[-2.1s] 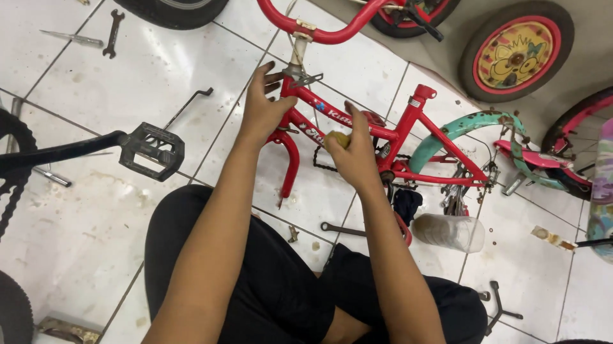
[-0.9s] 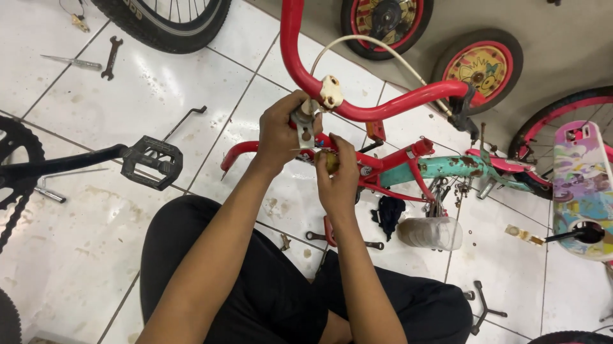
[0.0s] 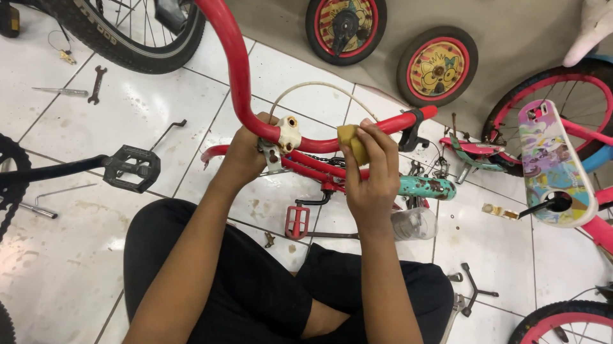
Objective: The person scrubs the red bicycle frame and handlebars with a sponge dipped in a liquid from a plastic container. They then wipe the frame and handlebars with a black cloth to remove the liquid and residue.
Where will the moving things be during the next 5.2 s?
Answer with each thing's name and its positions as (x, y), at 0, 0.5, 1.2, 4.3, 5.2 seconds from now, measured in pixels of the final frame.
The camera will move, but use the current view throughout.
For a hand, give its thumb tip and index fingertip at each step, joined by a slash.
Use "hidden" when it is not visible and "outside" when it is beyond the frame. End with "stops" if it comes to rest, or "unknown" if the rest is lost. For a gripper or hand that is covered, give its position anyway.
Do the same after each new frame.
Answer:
red bicycle frame with handlebars: (326, 170) (329, 170) (330, 173) (306, 176) (296, 172)
yellow sponge: (352, 144) (354, 134) (412, 223) (451, 253) (269, 128)
clear plastic container: (412, 225) (412, 225) (399, 233) (501, 270) (432, 265)
left hand: (283, 150)/(281, 129) (278, 155)/(291, 128) (267, 145)/(268, 121) (249, 129)/(249, 128) (258, 132)/(251, 128)
right hand: (346, 144)/(358, 128) (345, 130)/(355, 115) (415, 207)/(404, 204) (448, 253)/(460, 232) (269, 140)/(265, 114)

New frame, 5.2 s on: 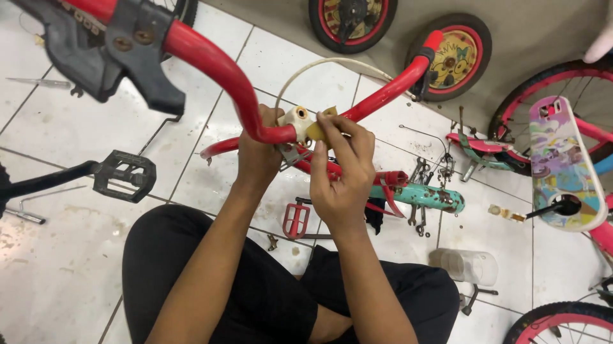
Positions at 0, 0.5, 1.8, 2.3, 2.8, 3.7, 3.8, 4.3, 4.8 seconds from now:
red bicycle frame with handlebars: (330, 170) (321, 165) (339, 170) (340, 170) (340, 168) (326, 162) (331, 163) (316, 162) (313, 160)
yellow sponge: (321, 128) (332, 127) (394, 93) (439, 74) (442, 75) (348, 126) (331, 130) (335, 128) (321, 120)
left hand: (292, 127)/(286, 123) (292, 131)/(292, 115) (306, 136)/(294, 113) (306, 134)/(294, 119) (308, 135)/(295, 122) (305, 131)/(290, 119) (305, 129)/(291, 115) (298, 132)/(290, 118) (297, 134)/(290, 113)
right hand: (320, 141)/(318, 114) (324, 132)/(329, 122) (392, 99)/(387, 90) (429, 82)/(432, 69) (435, 83)/(444, 63) (345, 132)/(341, 119) (326, 138)/(323, 125) (328, 136)/(329, 121) (324, 130)/(312, 113)

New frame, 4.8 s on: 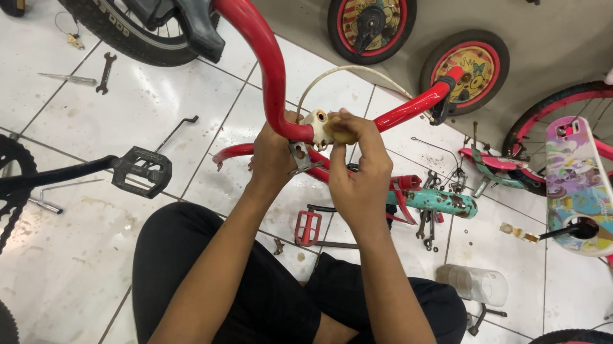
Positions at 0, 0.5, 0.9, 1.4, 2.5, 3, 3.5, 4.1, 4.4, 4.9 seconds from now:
red bicycle frame with handlebars: (326, 169) (320, 167) (323, 169) (334, 174) (337, 173) (335, 174) (334, 181) (334, 176) (334, 176) (343, 177)
yellow sponge: (339, 129) (327, 129) (317, 128) (362, 136) (356, 138) (349, 161) (338, 144) (343, 141) (343, 142) (448, 125)
right hand: (342, 139)/(331, 122) (325, 131)/(301, 129) (328, 121)/(305, 120) (366, 136)/(353, 130) (357, 142)/(355, 121) (356, 161)/(339, 153) (295, 145)/(330, 120) (307, 138)/(324, 128) (305, 138)/(322, 127) (399, 115)/(430, 105)

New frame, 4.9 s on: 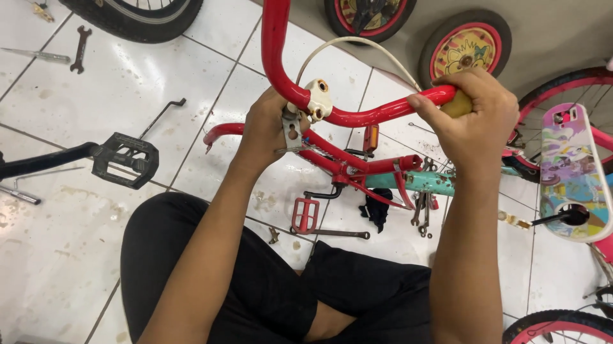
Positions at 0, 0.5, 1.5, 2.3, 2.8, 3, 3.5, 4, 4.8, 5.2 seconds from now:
red bicycle frame with handlebars: (345, 161) (349, 155) (349, 157) (337, 159) (328, 171) (331, 178) (325, 175) (336, 173) (335, 177) (333, 179)
yellow sponge: (458, 104) (462, 86) (459, 83) (386, 135) (288, 56) (273, 104) (274, 101) (282, 79) (300, 22) outside
left hand: (308, 123)/(306, 108) (317, 167)/(298, 73) (333, 150)/(305, 73) (314, 102)/(310, 61) (309, 119)/(319, 111) (321, 125)/(321, 112) (335, 138)/(323, 119) (332, 136)/(327, 113) (337, 144)/(329, 108) (340, 154)/(327, 111)
right hand: (406, 94)/(440, 83) (416, 73)/(446, 76) (432, 60)/(446, 73) (388, 149)/(384, 93) (264, 73)/(255, 53) (278, 128)/(263, 117) (299, 132)/(288, 132) (275, 120)/(272, 125) (294, 17)/(297, 15) outside

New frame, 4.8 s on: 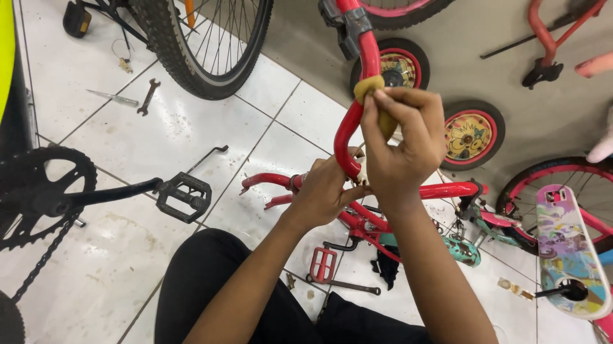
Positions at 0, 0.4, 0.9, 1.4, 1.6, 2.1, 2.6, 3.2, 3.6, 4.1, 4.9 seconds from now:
red bicycle frame with handlebars: (366, 218) (363, 220) (369, 229) (372, 236) (371, 236) (370, 241) (370, 238) (373, 240) (373, 235) (374, 233) (374, 227)
yellow sponge: (375, 100) (393, 83) (371, 16) outside (339, 15) outside outside outside (379, 59) (384, 79) (411, 204)
left hand: (374, 191)/(365, 159) (373, 199)/(362, 161) (374, 209)/(358, 171) (372, 213)/(357, 177) (371, 214)/(356, 177) (372, 214)/(355, 179) (373, 218)/(357, 183) (372, 220)/(359, 184) (373, 219)/(360, 178) (370, 214)/(357, 173) (375, 212)/(362, 179)
right hand: (371, 96)/(375, 96) (388, 79)/(390, 69) (344, 4)/outside outside (317, 21)/(307, 8) outside outside outside (373, 76)/(372, 60) (372, 97)/(383, 84) (402, 211)/(401, 201)

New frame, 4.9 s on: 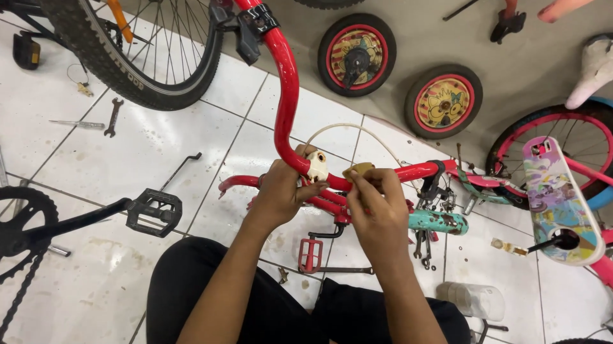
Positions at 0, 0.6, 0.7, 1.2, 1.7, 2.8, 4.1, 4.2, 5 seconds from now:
red bicycle frame with handlebars: (335, 201) (355, 201) (359, 201) (362, 202) (360, 202) (358, 199) (336, 191) (337, 193) (334, 189)
yellow sponge: (359, 173) (433, 167) (440, 165) (441, 156) (436, 169) (448, 171) hidden hidden hidden
left hand: (331, 187)/(319, 158) (327, 191)/(314, 166) (319, 191)/(308, 166) (309, 180)/(295, 160) (309, 179)/(296, 159) (308, 177)/(294, 155) (305, 143)/(291, 132) (302, 150)/(291, 128) (262, 158)/(263, 142)
right hand: (353, 181)/(349, 171) (427, 168)/(421, 160) (442, 169)/(436, 159) (442, 157)/(445, 144) (439, 160)/(437, 150) (458, 164)/(457, 156) (385, 188)/(388, 192) stops

